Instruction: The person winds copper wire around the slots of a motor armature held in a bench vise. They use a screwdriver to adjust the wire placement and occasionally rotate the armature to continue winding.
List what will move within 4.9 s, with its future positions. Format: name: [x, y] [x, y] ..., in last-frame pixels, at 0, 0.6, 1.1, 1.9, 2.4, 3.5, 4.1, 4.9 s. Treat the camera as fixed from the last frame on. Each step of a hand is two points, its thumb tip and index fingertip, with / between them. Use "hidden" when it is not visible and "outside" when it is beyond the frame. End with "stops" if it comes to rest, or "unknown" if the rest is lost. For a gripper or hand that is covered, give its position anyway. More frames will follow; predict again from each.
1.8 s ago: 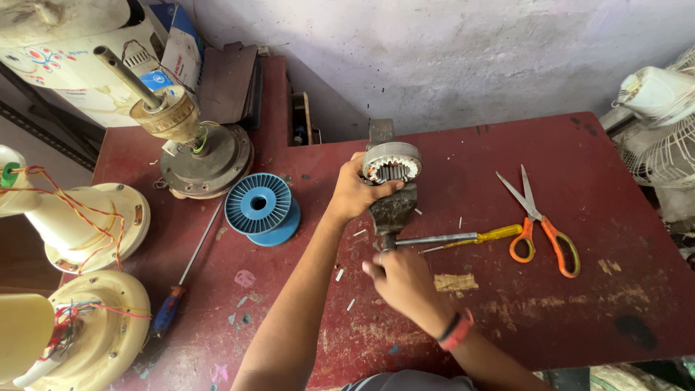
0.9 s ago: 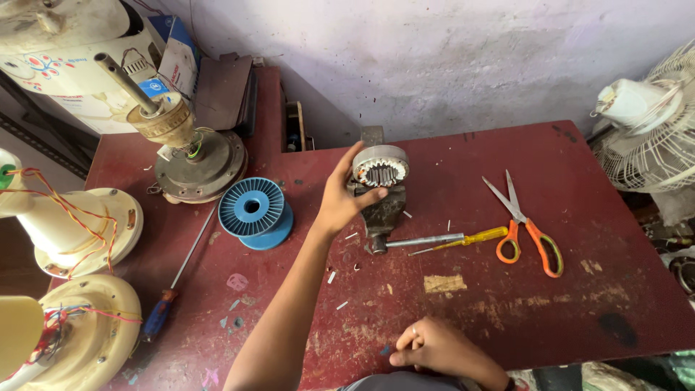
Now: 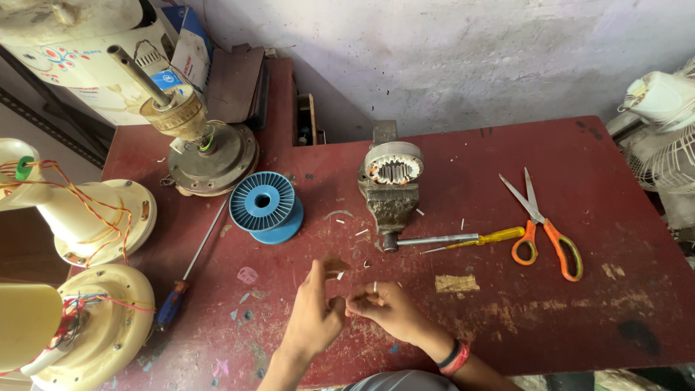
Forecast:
blue plastic wire spool: [266, 206] [266, 206] [266, 206] [306, 207] [337, 202] [215, 258] [259, 307] [266, 303]
thin copper wire strand: hidden hidden hidden hidden hidden [516, 271] [533, 306] [409, 200]
left hand: [337, 297]/[337, 258] [338, 316]/[346, 323] [297, 232]/[284, 203] [277, 202]/[266, 186] [326, 231]/[293, 197] [160, 234]/[181, 218] [285, 304]/[251, 257] [403, 189]/[395, 141]
right hand: [353, 307]/[345, 303] [417, 265]/[413, 271] [432, 265]/[432, 259] [361, 285]/[382, 227] [345, 279]/[336, 280] [679, 239]/[656, 231] [597, 299]/[615, 310] [409, 205]/[417, 196]

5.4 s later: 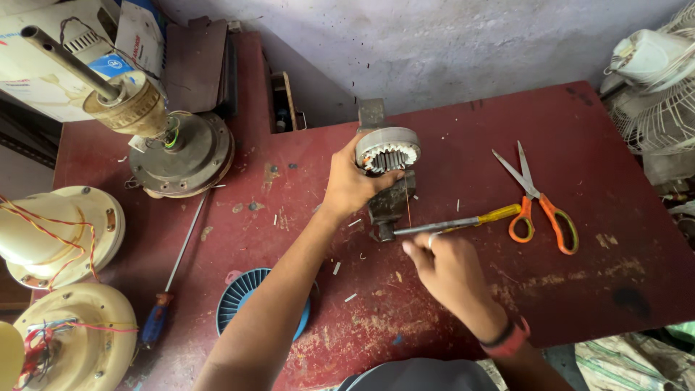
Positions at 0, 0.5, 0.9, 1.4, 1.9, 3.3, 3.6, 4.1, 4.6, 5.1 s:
yellow-handled screwdriver: [484, 218] [484, 218] [484, 218] [480, 216] [620, 208] [432, 250] [426, 250] [418, 245] [419, 239] [416, 233]
right hand: [406, 244]/[414, 250] [485, 375]/[496, 382] [526, 313]/[533, 314] [477, 209]/[484, 223] [617, 227]/[615, 225] [435, 256]/[419, 236] [426, 256]/[413, 241] [413, 252]/[403, 238] [405, 236]/[403, 230] [400, 233]/[413, 238]

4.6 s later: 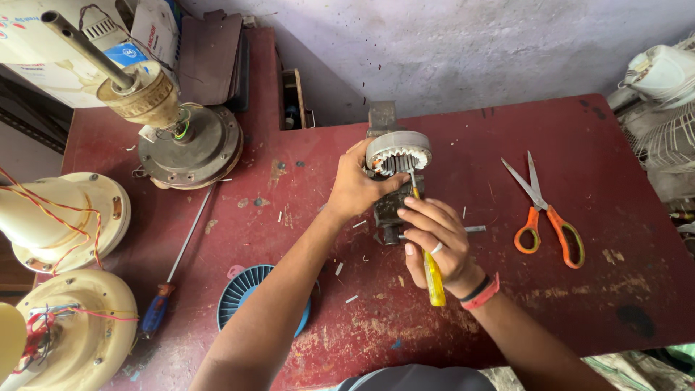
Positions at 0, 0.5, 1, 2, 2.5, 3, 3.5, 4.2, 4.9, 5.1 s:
yellow-handled screwdriver: [426, 244] [422, 235] [421, 237] [423, 254] [424, 251] [424, 255] [427, 296] [420, 279] [414, 272] [411, 271]
right hand: [410, 241]/[409, 234] [405, 237]/[418, 243] [404, 231]/[411, 235] [404, 230]/[410, 235] [404, 230]/[414, 238] [404, 238]/[414, 246] [405, 272]/[412, 278] [402, 260]/[407, 261] [396, 256]/[402, 258] [394, 259]/[399, 258]

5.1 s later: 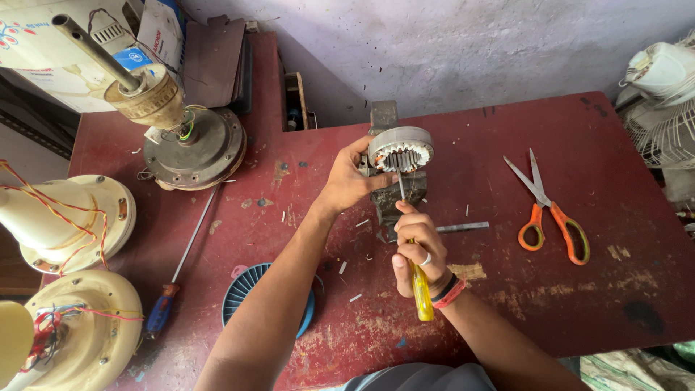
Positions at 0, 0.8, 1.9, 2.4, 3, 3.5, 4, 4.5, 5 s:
yellow-handled screwdriver: [415, 254] [414, 249] [412, 242] [453, 277] [452, 258] [451, 260] [450, 259] [443, 250] [440, 241]
right hand: [396, 252]/[402, 252] [395, 245]/[400, 249] [390, 231]/[392, 235] [418, 255]/[421, 260] [419, 241]/[424, 249] [419, 245]/[424, 251] [420, 248]/[425, 254] [415, 242]/[421, 247] [409, 227]/[415, 233]

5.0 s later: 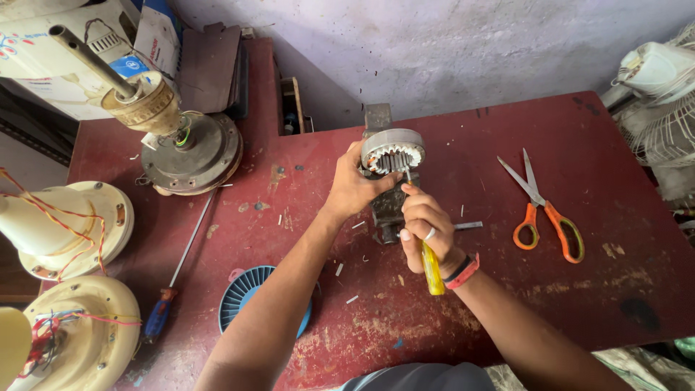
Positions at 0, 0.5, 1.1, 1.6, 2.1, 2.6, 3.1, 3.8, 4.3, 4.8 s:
yellow-handled screwdriver: [425, 239] [412, 234] [425, 290] [507, 264] [515, 293] stops
thin copper wire strand: hidden hidden hidden hidden hidden [406, 201] [393, 236] [409, 172] [407, 170] [403, 172]
right hand: [404, 227]/[411, 233] [400, 220]/[407, 228] [406, 276]/[414, 283] [493, 264]/[507, 265] [441, 237]/[450, 237] [399, 221]/[405, 227] [389, 250]/[396, 250] [411, 171]/[414, 182] [410, 166]/[417, 183] [406, 176]/[410, 177]

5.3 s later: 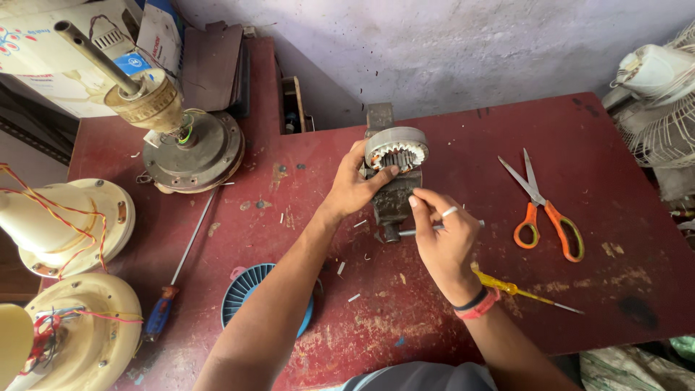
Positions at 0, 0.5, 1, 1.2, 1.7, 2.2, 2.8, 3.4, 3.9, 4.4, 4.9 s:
thin copper wire strand: [409, 187] [395, 170] [410, 183] [411, 181] [418, 184] [418, 194] [430, 197] [451, 301] [432, 245] [407, 175] [405, 224]
right hand: [415, 199]/[418, 191] [401, 172]/[397, 165] [413, 190]/[417, 186] [414, 189]/[416, 190] [422, 192]/[424, 204] [421, 207]/[423, 219] [446, 221]/[446, 224] [487, 313]/[487, 315] [474, 283]/[485, 281] [408, 180]/[415, 174] [401, 286]/[403, 290]

